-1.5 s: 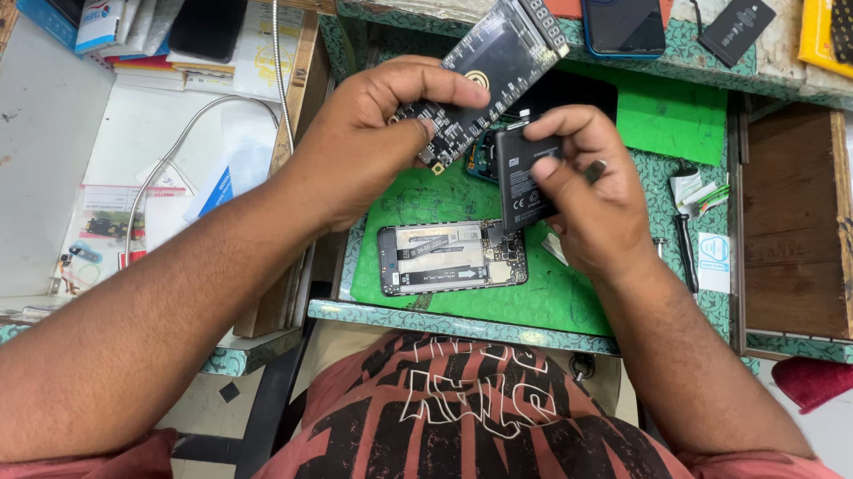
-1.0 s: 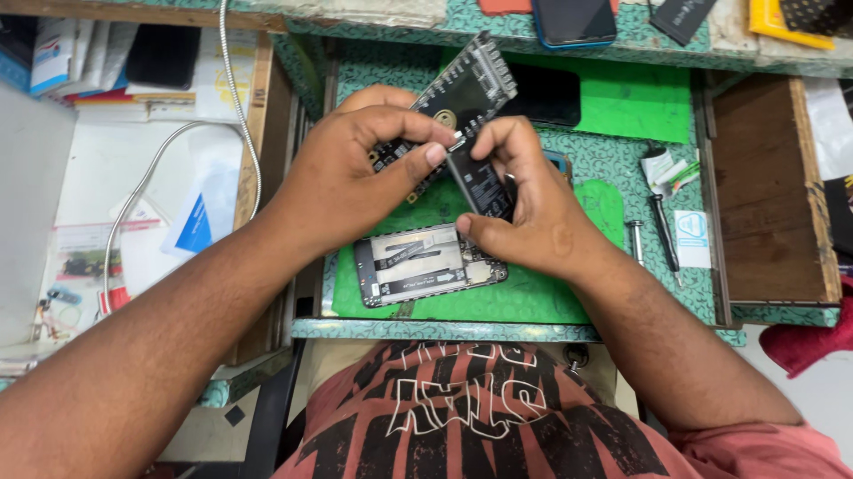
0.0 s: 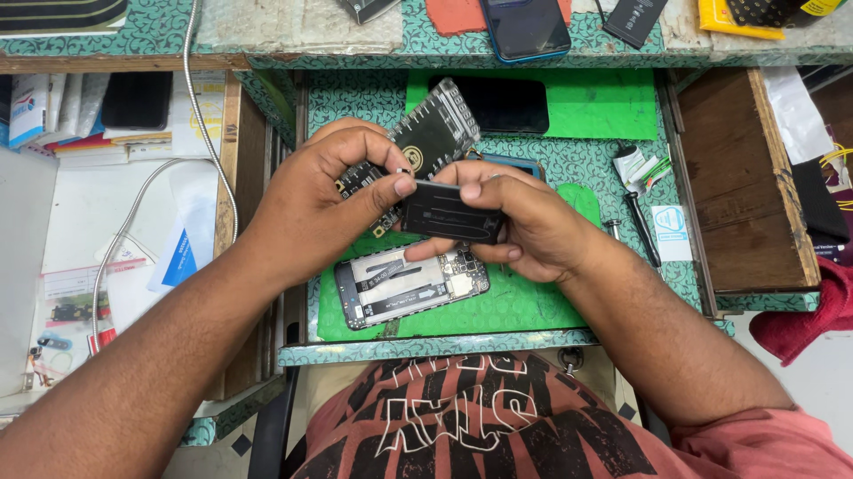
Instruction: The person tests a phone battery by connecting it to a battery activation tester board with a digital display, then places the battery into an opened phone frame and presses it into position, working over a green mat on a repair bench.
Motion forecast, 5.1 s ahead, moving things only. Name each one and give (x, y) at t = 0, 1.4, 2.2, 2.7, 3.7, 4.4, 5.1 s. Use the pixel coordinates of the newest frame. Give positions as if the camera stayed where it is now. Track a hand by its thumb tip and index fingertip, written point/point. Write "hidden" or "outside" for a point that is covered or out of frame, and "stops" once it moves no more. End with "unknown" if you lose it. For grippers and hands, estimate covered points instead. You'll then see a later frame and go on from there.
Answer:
black battery tester board with digital display: (407, 154) (392, 154) (403, 138) (413, 133) (413, 121) (407, 116) (407, 117)
black phone battery: (452, 213) (470, 171) (457, 178) (460, 182) (471, 191) stops
left hand: (408, 189)/(399, 177) (369, 145)/(385, 133) (380, 176)/(380, 118) (387, 181)/(391, 108) (385, 174)/(391, 99) (381, 171)/(380, 85) (382, 175)/(383, 90)
right hand: (472, 184)/(436, 194) (470, 174)/(469, 151) (463, 178)/(453, 144) (463, 185)/(453, 150) (470, 193)/(466, 157) stops

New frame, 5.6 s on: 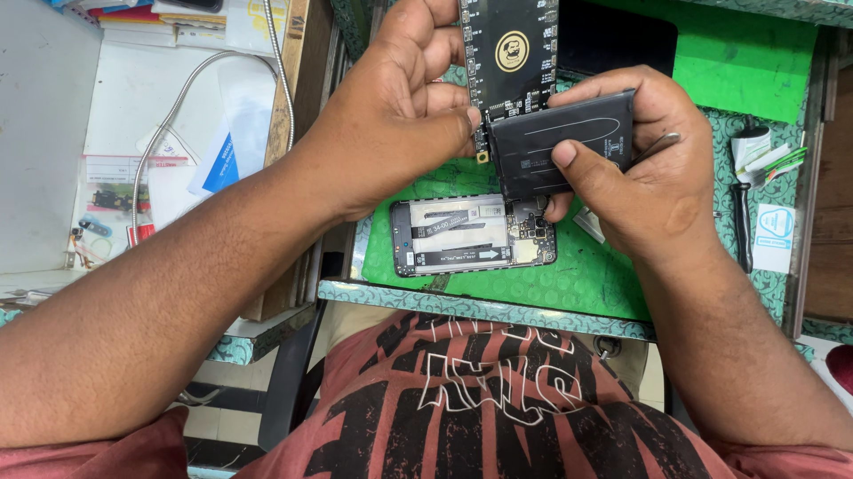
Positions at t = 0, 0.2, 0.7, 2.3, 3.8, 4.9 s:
black battery tester board with digital display: (512, 43) (506, 42) (507, 37) (555, 33) (565, 36) (576, 36)
black phone battery: (562, 146) (557, 147) (541, 154) (559, 162) (556, 163) (563, 179)
white multi-head charging cable: (165, 125) (165, 125) (165, 125) (165, 125) (101, 116) (301, 133)
metal tweezers: (654, 146) (648, 150) (628, 149) (653, 123) (648, 128) (652, 138)
left hand: (477, 120)/outside (464, 124)/outside (457, 111)/outside (144, 101)/(188, 70) outside (454, 172)/(466, 139)
right hand: (559, 145)/(569, 103) (551, 149)/(561, 108) (543, 150)/(566, 96) (568, 133)/(557, 79) (567, 135)/(554, 77) (569, 159)/(554, 85)

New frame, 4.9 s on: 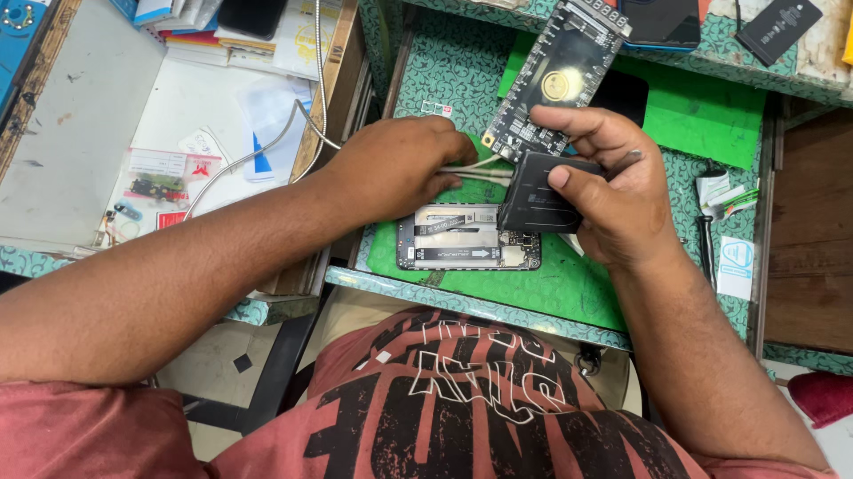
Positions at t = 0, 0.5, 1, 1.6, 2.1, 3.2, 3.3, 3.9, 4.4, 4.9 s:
black battery tester board with digital display: (562, 77) (611, 55) (587, 68) (588, 71) (593, 82) (544, 104) (542, 102) (514, 63) (527, 74) (531, 98)
black phone battery: (549, 193) (568, 168) (556, 181) (540, 189) (536, 194) (522, 215) (520, 216) (537, 198) (532, 171) (524, 176)
white multi-head charging cable: (327, 142) (445, 143) (437, 156) (439, 166) (448, 162) (390, 196) (390, 196) (386, 193) (390, 194) (388, 203)
metal tweezers: (622, 162) (655, 154) (635, 163) (622, 174) (621, 183) (593, 193) (591, 193) (626, 154) (618, 156) (609, 162)
left hand: (457, 187)/(469, 159) (452, 136)/(472, 127) (470, 125)/(487, 117) (479, 125)/(493, 138) (474, 131)/(500, 97) (457, 108)/(479, 83) (465, 127)/(493, 100) (449, 111)/(474, 83) (456, 127)/(483, 84) (456, 123)/(489, 84)
right hand: (554, 175)/(544, 116) (584, 148)/(590, 87) (569, 159)/(574, 84) (548, 170)/(562, 92) (540, 183)/(551, 115) (523, 208)/(506, 143) (522, 208)/(505, 143) (548, 180)/(564, 124) (547, 168)/(558, 151) (529, 172)/(546, 160)

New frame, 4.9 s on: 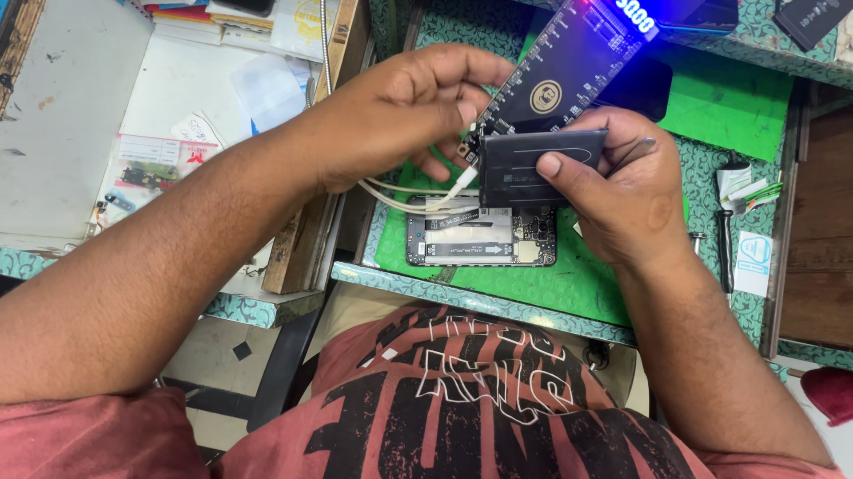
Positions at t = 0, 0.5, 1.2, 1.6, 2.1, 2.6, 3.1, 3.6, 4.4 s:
black battery tester board with digital display: (552, 85) (498, 89) (499, 79) stops
black phone battery: (540, 168) (524, 185) (532, 179) (532, 180) (533, 179) (533, 179) (529, 182) stops
white multi-head charging cable: (397, 197) (382, 212) (375, 221) stops
metal tweezers: (632, 154) (607, 166) (618, 160) (620, 159) (622, 159) (621, 158) (616, 158) stops
left hand: (472, 112)/(507, 68) (475, 93)/(483, 65) (463, 105)/(500, 23) (456, 129)/(503, 18) (448, 134)/(502, 15) (457, 135)/(509, 15) (456, 133)/outside (457, 131)/outside (454, 139)/outside
right hand: (545, 164)/(563, 151) (528, 180)/(542, 163) (539, 175)/(549, 159) (539, 177)/(548, 159) (539, 173)/(546, 156) (538, 176)/(546, 158) (533, 177)/(540, 160) stops

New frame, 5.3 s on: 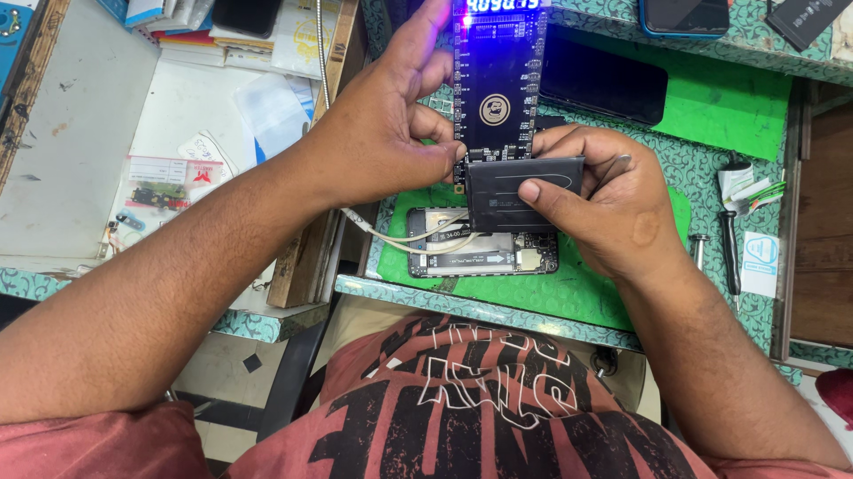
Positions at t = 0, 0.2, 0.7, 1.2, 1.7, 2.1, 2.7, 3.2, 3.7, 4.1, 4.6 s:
black battery tester board with digital display: (496, 96) (496, 97) (496, 96) (496, 97) (508, 90) stops
left hand: (451, 155)/outside (452, 154)/outside (455, 155)/outside (453, 156)/outside (448, 141)/(470, 17) (455, 137)/(464, 26) (467, 142)/(453, 95) (460, 139)/(443, 91) stops
right hand: (531, 194)/(544, 175) (530, 193)/(545, 176) (533, 191)/(546, 175) (530, 190)/(542, 171) (537, 182)/(551, 165) stops

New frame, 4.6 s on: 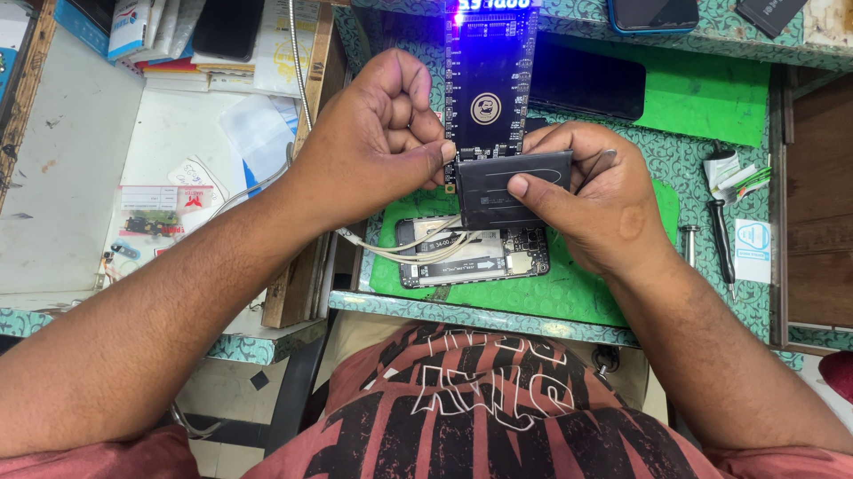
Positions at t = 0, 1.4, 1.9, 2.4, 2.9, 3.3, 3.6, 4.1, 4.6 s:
black battery tester board with digital display: (486, 96) (488, 95) (499, 86) (499, 86) (499, 85) (499, 85) (492, 86) (500, 108) (485, 181)
black phone battery: (514, 190) (515, 190) (521, 184) (521, 183) (520, 183) (517, 185) (514, 183) (587, 153) (554, 198)
white multi-head charging cable: (368, 246) (368, 246) (368, 246) (368, 246) (368, 246) (368, 246) (368, 246) (331, 253) (349, 226)
metal tweezers: (596, 165) (597, 166) (604, 160) (606, 160) (605, 159) (601, 161) (600, 161) (679, 138) (634, 158)
left hand: (441, 150)/(420, 104) (445, 152)/(424, 114) (442, 148)/(434, 108) (447, 156)/(445, 135) (448, 154)/(444, 135) (446, 154)/(443, 129) (445, 161)/(452, 89) (425, 121)/(460, 78) (430, 148)/(463, 122)
right hand: (520, 186)/(535, 166) (520, 186)/(535, 167) (524, 178)/(541, 160) (526, 177)/(542, 159) (525, 178)/(541, 160) (523, 180)/(539, 162) (522, 177)/(539, 162) (598, 150)/(613, 133) (556, 188)/(559, 173)

